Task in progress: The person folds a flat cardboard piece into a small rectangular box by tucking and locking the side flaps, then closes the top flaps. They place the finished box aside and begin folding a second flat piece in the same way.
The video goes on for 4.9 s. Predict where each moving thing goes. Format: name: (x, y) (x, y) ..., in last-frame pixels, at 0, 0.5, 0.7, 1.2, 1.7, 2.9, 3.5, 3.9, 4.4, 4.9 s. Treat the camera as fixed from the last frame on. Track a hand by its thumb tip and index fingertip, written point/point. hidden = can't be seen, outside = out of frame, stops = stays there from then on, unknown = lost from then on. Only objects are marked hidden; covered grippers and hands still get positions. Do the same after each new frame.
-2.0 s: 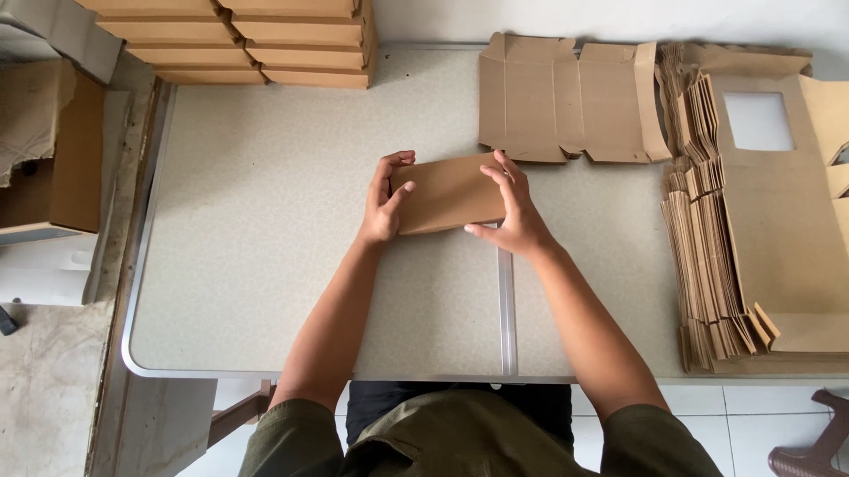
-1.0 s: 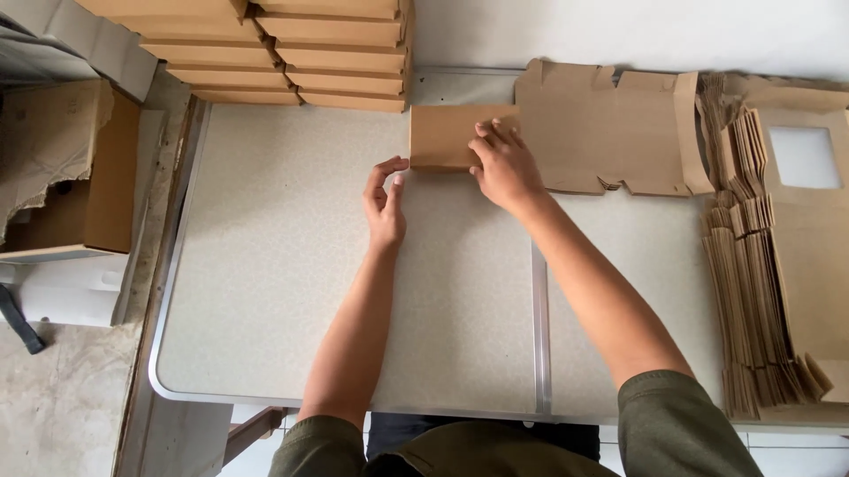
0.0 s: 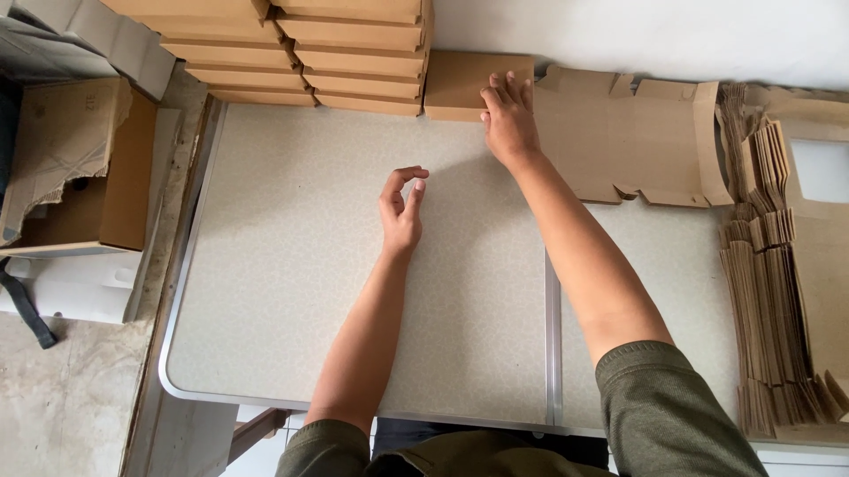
flat die-cut cardboard box blank: (627, 138) (627, 138) (635, 137) (642, 143) (639, 174) (637, 156) (637, 151) (641, 154) (638, 152) (634, 148)
thin stack of flat cardboard blanks: (627, 142) (627, 142) (627, 142) (642, 147) (647, 184) (659, 181) (674, 186) stops
left hand: (418, 181)/(427, 177) (431, 185)/(434, 179) (437, 185)/(439, 181) (460, 203)/(459, 200) (477, 222)/(475, 216) stops
right hand: (489, 112)/(485, 98) (530, 204)/(556, 152) (563, 195)/(569, 173) (593, 187)/(596, 179) (585, 222)/(590, 216) (569, 212)/(566, 192) (580, 196)/(575, 196) (577, 213)/(576, 199) (576, 215)/(572, 200) (581, 192)/(576, 184)

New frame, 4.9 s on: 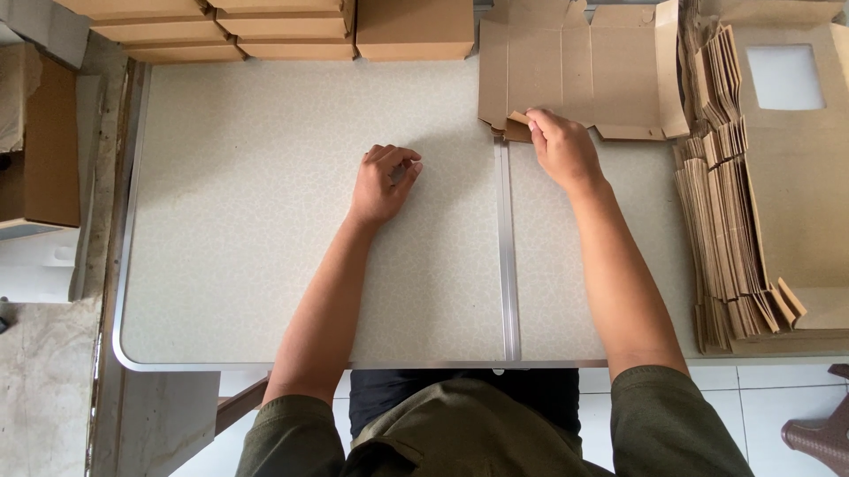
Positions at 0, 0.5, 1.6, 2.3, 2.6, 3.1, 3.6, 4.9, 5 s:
flat die-cut cardboard box blank: (580, 70) (579, 68) (588, 48) (487, 103) (503, 120) (480, 162) (495, 162) (547, 167) (547, 168)
left hand: (418, 165)/(419, 160) (419, 166)/(418, 161) (415, 165)/(418, 161) (427, 175)/(443, 157) (454, 191)/(457, 191) (448, 224)/(441, 234) (462, 250)/(457, 238) (498, 259)/(506, 251) (496, 257)/(503, 251)
right hand: (531, 125)/(525, 117) (534, 120)/(533, 120) (587, 96)/(585, 84) (503, 173)/(479, 176) (501, 211)/(489, 206) (502, 240)/(490, 226) (533, 253)/(502, 241) (433, 50)/(458, 28) (434, 51)/(458, 35)

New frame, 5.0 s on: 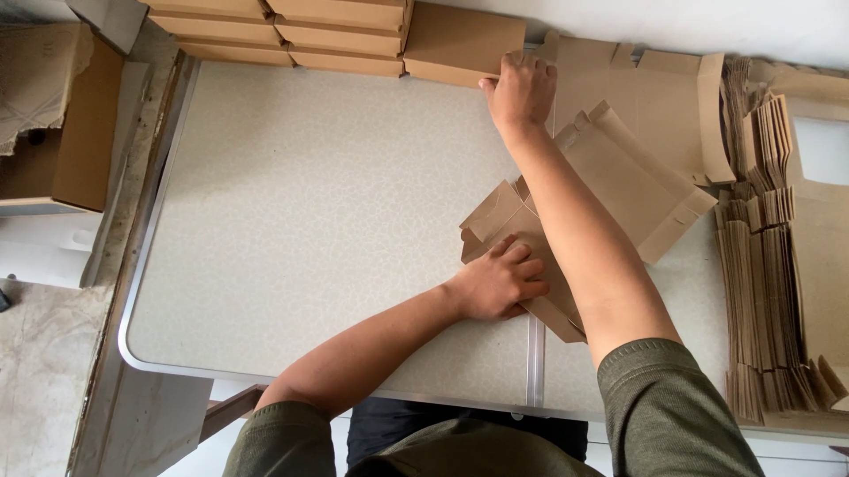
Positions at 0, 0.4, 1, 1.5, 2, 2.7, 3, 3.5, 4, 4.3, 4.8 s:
flat die-cut cardboard box blank: (592, 212) (589, 210) (485, 191) (474, 188) (493, 212) (489, 186) (501, 184) (501, 170) (505, 168) stops
left hand: (527, 296)/(536, 290) (528, 281)/(531, 289) (495, 276)/(494, 272) (461, 271)/(461, 262) (450, 290)/(456, 273) (468, 265)/(454, 254) (466, 260)/(451, 235) (459, 238)/(446, 223) (455, 238)/(450, 207) (455, 232)/(448, 209) (487, 248)/(457, 210)
right hand: (483, 81)/(510, 69) (485, 104)/(506, 51) (517, 266)/(521, 234) (519, 272)/(529, 272) (522, 299)/(539, 304) (510, 270)/(523, 249) (512, 272)/(523, 242) (523, 261)/(528, 231) (528, 259)/(531, 218) (532, 261)/(530, 222) (506, 252)/(530, 226)

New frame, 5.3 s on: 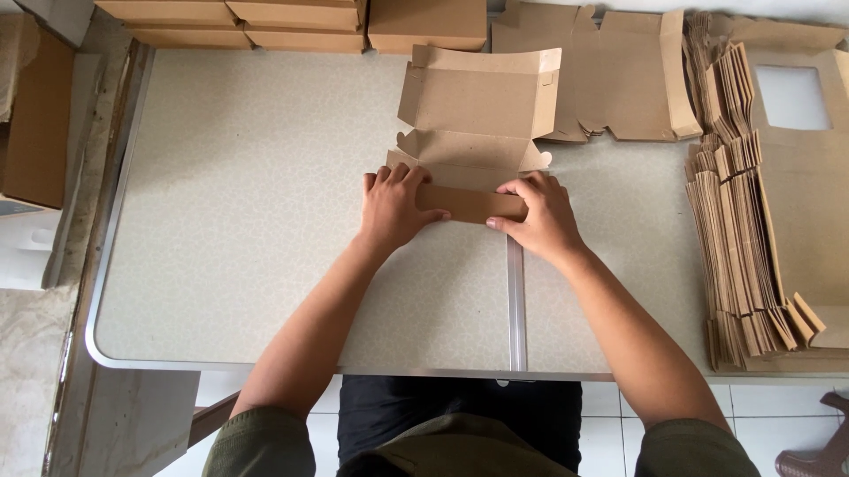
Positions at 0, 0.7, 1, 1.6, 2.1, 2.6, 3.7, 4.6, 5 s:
flat die-cut cardboard box blank: (474, 134) (467, 139) (469, 144) (470, 148) (469, 149) (465, 146) (461, 143) (460, 143) (447, 147)
left hand: (443, 219)/(426, 183) (414, 222)/(412, 193) (436, 232)/(418, 201) (453, 235)/(425, 208) (433, 236)/(423, 206) (409, 230)/(413, 205) (450, 235)/(410, 205) (421, 230)/(427, 208) (449, 229)/(445, 229)
right hand: (493, 225)/(502, 193) (514, 231)/(508, 196) (496, 231)/(500, 201) (472, 239)/(497, 203) (491, 238)/(494, 204) (510, 234)/(509, 200) (480, 233)/(512, 198) (520, 226)/(528, 207) (481, 245)/(487, 226)

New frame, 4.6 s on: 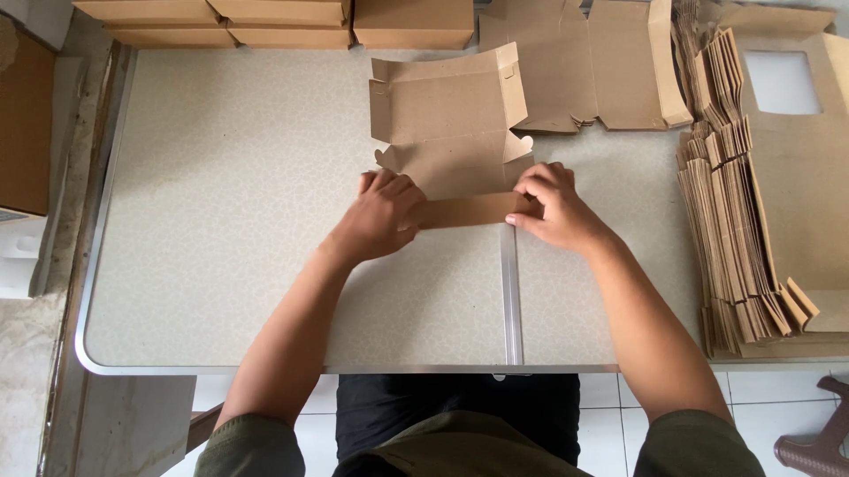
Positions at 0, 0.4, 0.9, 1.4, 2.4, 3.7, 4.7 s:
flat die-cut cardboard box blank: (450, 138) (437, 141) (485, 161) (510, 165) stops
left hand: (413, 227)/(418, 203) (441, 225)/(437, 224) (438, 213)/(438, 223) (440, 246)/(442, 236) (455, 240)/(450, 194) (457, 238)/(450, 209) (433, 222)/(435, 179)
right hand: (513, 220)/(520, 200) (473, 239)/(479, 220) (513, 196)/(513, 210) (493, 246)/(492, 235) (477, 233)/(494, 191) (485, 229)/(505, 189) (493, 251)/(502, 196)

